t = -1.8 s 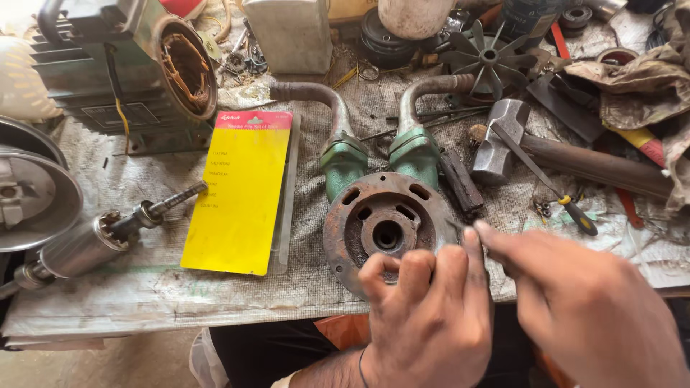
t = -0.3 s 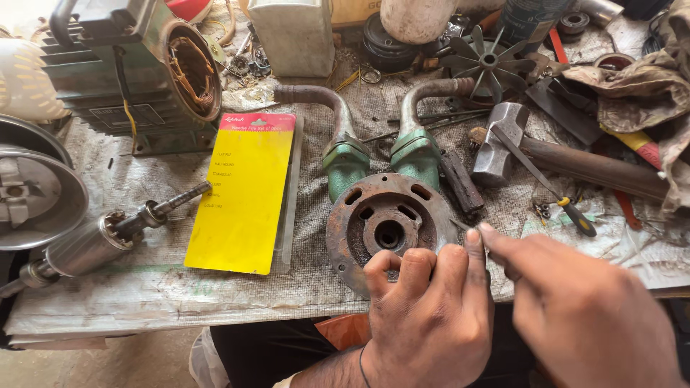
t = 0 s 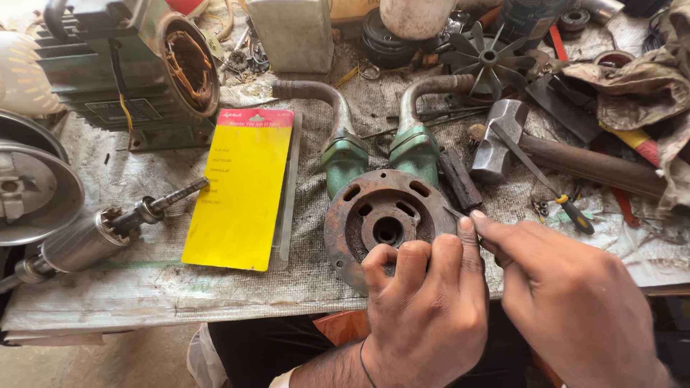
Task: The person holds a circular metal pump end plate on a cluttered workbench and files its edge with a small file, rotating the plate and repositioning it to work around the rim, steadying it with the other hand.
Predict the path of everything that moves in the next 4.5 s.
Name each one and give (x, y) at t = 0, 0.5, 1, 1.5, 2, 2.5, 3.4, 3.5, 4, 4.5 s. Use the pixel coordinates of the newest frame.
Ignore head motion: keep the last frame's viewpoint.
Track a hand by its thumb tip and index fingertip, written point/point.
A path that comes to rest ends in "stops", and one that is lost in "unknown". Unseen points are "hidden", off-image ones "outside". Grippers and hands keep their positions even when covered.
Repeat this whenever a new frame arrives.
thin metal needle file: (477, 225) (476, 242) (433, 208) (446, 284) (448, 279) (498, 259) (525, 260) (524, 262) (521, 289) (518, 282)
left hand: (468, 275)/(458, 220) (466, 302)/(462, 238) (390, 309)/(276, 172) (368, 384)/(259, 167) (360, 353)/(262, 153) (425, 310)/(345, 137) (545, 349)/(504, 330) (545, 352)/(503, 331) (524, 374)/(495, 350) (552, 366)/(496, 341)
right hand: (513, 260)/(486, 222) (514, 275)/(481, 236) (479, 227)/(442, 194) (480, 322)/(446, 273) (493, 319)/(446, 267) (547, 305)/(503, 247) (566, 299)/(548, 263) (565, 305)/(546, 267) (561, 327)/(537, 284) (561, 324)/(535, 279)

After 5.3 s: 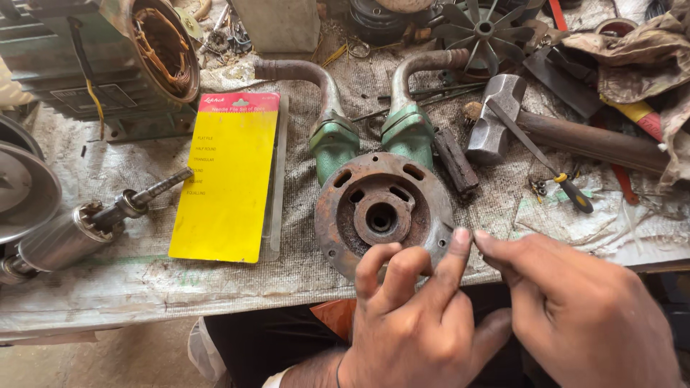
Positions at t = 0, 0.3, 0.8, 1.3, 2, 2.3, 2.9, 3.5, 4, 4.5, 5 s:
thin metal needle file: (473, 240) (472, 243) (468, 229) (465, 215) (467, 218) (469, 230) (469, 210) (465, 208) (467, 222) (466, 219) (463, 205)
left hand: (503, 316)/(450, 289) (505, 313)/(448, 285) (498, 301)/(444, 267) (496, 292)/(439, 269) (500, 287)/(444, 268) (500, 296)/(446, 269) (505, 283)/(445, 259) (501, 278)/(443, 253) (503, 294)/(444, 268) (504, 279)/(444, 255) (475, 265)/(438, 250)
right hand: (520, 278)/(490, 241) (514, 274)/(487, 235) (507, 259)/(482, 221) (505, 248)/(483, 215) (505, 258)/(480, 218) (509, 261)/(484, 226) (509, 248)/(483, 210) (504, 246)/(481, 211) (509, 254)/(482, 219) (503, 241)/(480, 209) (503, 232)/(476, 199)

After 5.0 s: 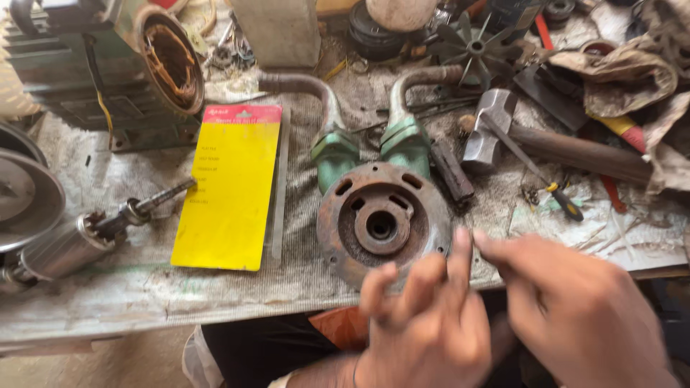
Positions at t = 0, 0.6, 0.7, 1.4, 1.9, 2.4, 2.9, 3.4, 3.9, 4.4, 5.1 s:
thin metal needle file: (473, 239) (472, 248) (472, 239) (472, 242) (459, 220) (457, 213) (452, 205) (450, 215) (460, 203) (454, 193) (458, 196)
left hand: (489, 303)/(451, 287) (468, 307)/(450, 292) (467, 299)/(451, 287) (478, 303)/(448, 292) (511, 300)/(446, 250) (522, 300)/(443, 251) (526, 310)/(433, 239) (499, 302)/(429, 253) (459, 276)/(435, 257) (460, 276)/(430, 252) (497, 293)/(426, 268)
right hand: (514, 268)/(487, 235) (509, 272)/(481, 240) (513, 267)/(484, 235) (515, 276)/(485, 241) (506, 258)/(477, 227) (504, 246)/(476, 217) (495, 233)/(466, 200) (495, 236)/(463, 205) (504, 224)/(470, 193) (499, 217)/(469, 188) (497, 214)/(469, 187)

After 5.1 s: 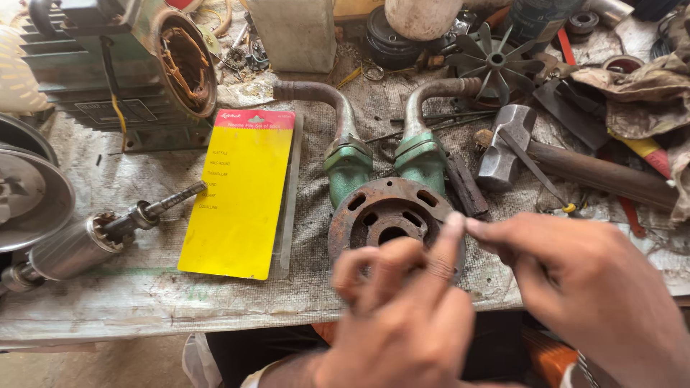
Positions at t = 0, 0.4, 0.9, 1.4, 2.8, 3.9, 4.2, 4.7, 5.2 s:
green pump housing with round rusty plate and two bent pipes: (391, 209) (391, 209) (395, 217) (397, 220) (392, 247) (385, 249) (386, 248) (345, 269) (374, 275)
thin metal needle file: (468, 228) (469, 219) (488, 214) (474, 266) (496, 261) (533, 240) (516, 228) (490, 251) (486, 286)
left hand: (506, 342)/(433, 308) (435, 329)/(362, 174) (420, 364)/(371, 182) (390, 360)/(366, 189) (322, 291)/(284, 228) (311, 337)/(293, 300) (310, 341)/(292, 313) (324, 368)/(272, 296) (415, 358)/(369, 266)
right hand: (507, 250)/(479, 221) (502, 245)/(470, 213) (500, 239)/(496, 201) (445, 336)/(477, 223) (460, 295)/(478, 255) (480, 297)/(470, 234) (487, 293)/(480, 234) (473, 299)/(479, 236) (523, 326)/(480, 280)

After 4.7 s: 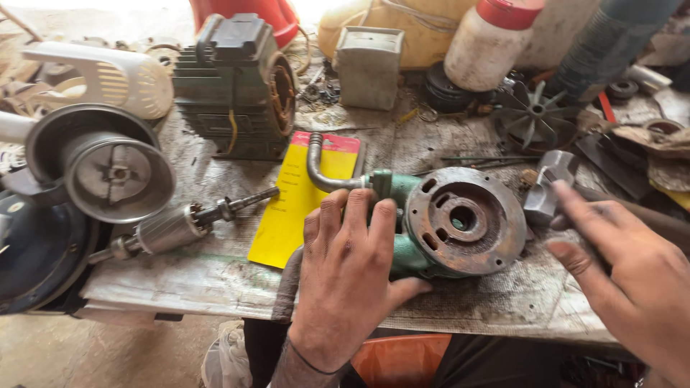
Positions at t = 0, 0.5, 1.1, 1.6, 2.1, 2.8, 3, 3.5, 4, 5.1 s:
green pump housing with round rusty plate and two bent pipes: (427, 220) (440, 229) (444, 234) stops
thin metal needle file: (574, 205) (564, 243) (564, 260) (548, 255) (561, 261) (562, 251) (559, 252) (555, 248) (560, 255) (552, 239)
left hand: (421, 283)/(393, 205) (502, 289)/(480, 187) (514, 301)/(497, 200) (530, 299)/(545, 240) (548, 330)/(561, 250) (556, 331)/(562, 243) (554, 332)/(559, 244) (552, 333)/(555, 245) (562, 332)/(555, 248) (576, 338)/(548, 236)
right hand: (553, 250)/(563, 192) (602, 280)/(559, 236) (603, 290)/(559, 250) (581, 283)/(552, 245) (588, 280)/(560, 247) (575, 277)/(563, 246) (575, 280)/(560, 244) (577, 281)/(560, 243) (592, 281)/(561, 243) (573, 270)/(554, 233)

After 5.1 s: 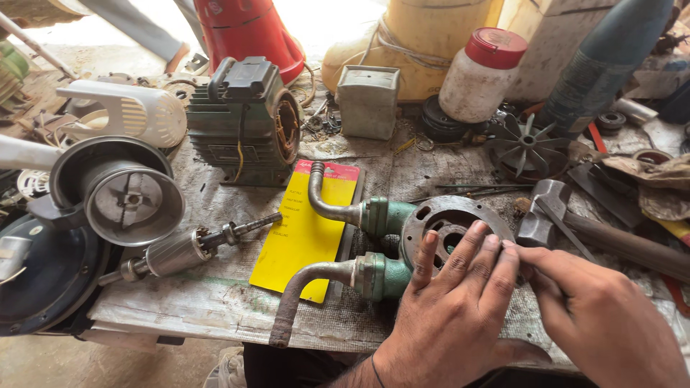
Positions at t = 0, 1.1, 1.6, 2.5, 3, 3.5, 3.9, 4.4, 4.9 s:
thin metal needle file: (517, 254) (518, 266) (523, 276) (525, 269) (527, 284) (536, 289) (528, 274) (533, 294) (526, 273)
left hand: (534, 353)/(501, 249) (551, 375)/(504, 251) outside/(507, 257) (562, 383)/(506, 259) outside/(515, 250) outside/(519, 253) outside/(512, 251) outside/(516, 255) outside/(513, 247)
right hand: (538, 285)/(520, 249) (556, 299)/(530, 262) (560, 313)/(532, 271) (560, 303)/(539, 270) (561, 309)/(536, 272) (572, 314)/(541, 274) (573, 309)/(541, 268) (565, 311)/(533, 272) (572, 312)/(541, 270)

